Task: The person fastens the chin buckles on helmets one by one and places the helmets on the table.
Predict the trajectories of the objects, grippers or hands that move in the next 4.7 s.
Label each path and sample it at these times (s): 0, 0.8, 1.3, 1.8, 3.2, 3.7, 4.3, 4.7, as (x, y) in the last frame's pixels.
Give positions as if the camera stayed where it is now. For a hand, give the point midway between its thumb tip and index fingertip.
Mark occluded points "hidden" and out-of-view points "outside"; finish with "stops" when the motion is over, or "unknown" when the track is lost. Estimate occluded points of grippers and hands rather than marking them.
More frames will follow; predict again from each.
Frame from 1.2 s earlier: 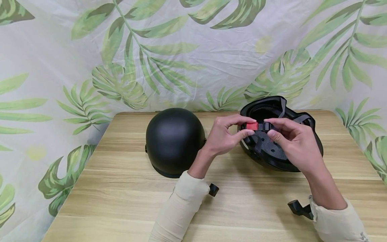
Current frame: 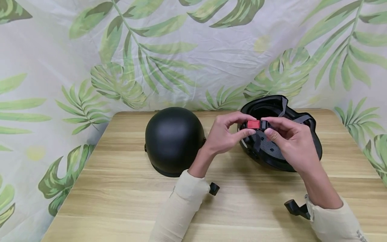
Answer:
left hand: (246, 127) (246, 126) (246, 123) (244, 122) (235, 118) (236, 120) (237, 124) (235, 124)
right hand: (254, 127) (255, 126) (256, 124) (265, 121) (297, 123) (294, 126) stops

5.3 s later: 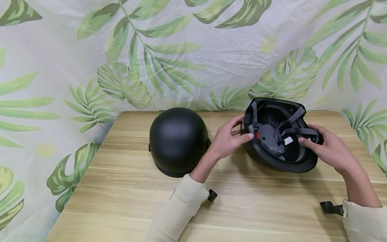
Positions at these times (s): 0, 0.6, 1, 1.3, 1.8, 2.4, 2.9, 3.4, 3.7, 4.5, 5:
black helmet with red chin buckle: (280, 135) (274, 132) (272, 131) (268, 130) (265, 132) (264, 131) (261, 131) (259, 130) (255, 131) stops
left hand: (241, 124) (240, 120) (239, 119) (238, 117) (241, 117) (240, 117) (242, 119) (239, 117) (239, 117) (236, 115) (235, 113)
right hand: (294, 131) (287, 134) (292, 132) (286, 135) (279, 140) (284, 138) (276, 142) (273, 142) (267, 145) (266, 146) (268, 143)

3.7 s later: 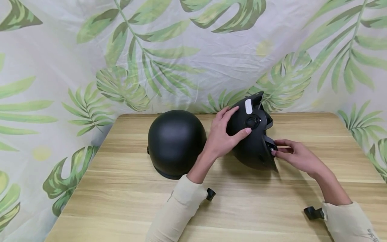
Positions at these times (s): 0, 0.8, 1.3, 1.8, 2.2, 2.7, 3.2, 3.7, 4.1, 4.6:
black helmet with red chin buckle: (252, 132) (250, 133) (249, 132) (249, 132) (249, 133) (249, 132) (251, 132) (258, 131) (263, 132) (269, 133)
right hand: (264, 146) (263, 147) (265, 145) (274, 125) (259, 116) (245, 116) (247, 114) (264, 108) (272, 110) (283, 112)

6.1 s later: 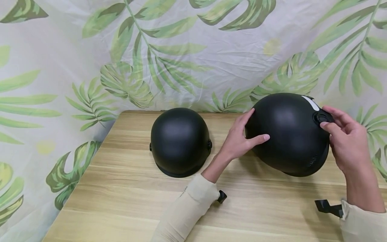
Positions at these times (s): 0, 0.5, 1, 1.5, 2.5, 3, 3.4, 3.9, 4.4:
black helmet with red chin buckle: (288, 134) (291, 134) (291, 134) (292, 134) (295, 134) (295, 134) (296, 134) stops
left hand: (253, 122) (254, 122) (254, 124) (255, 125) (259, 124) (258, 124) (259, 125) stops

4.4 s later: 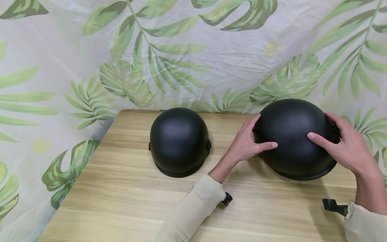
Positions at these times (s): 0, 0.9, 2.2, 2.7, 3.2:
black helmet with red chin buckle: (296, 138) (296, 144) (294, 147) stops
left hand: (260, 128) (264, 131) (269, 132) (269, 132) (264, 130)
right hand: (310, 122) (305, 125) (302, 131) stops

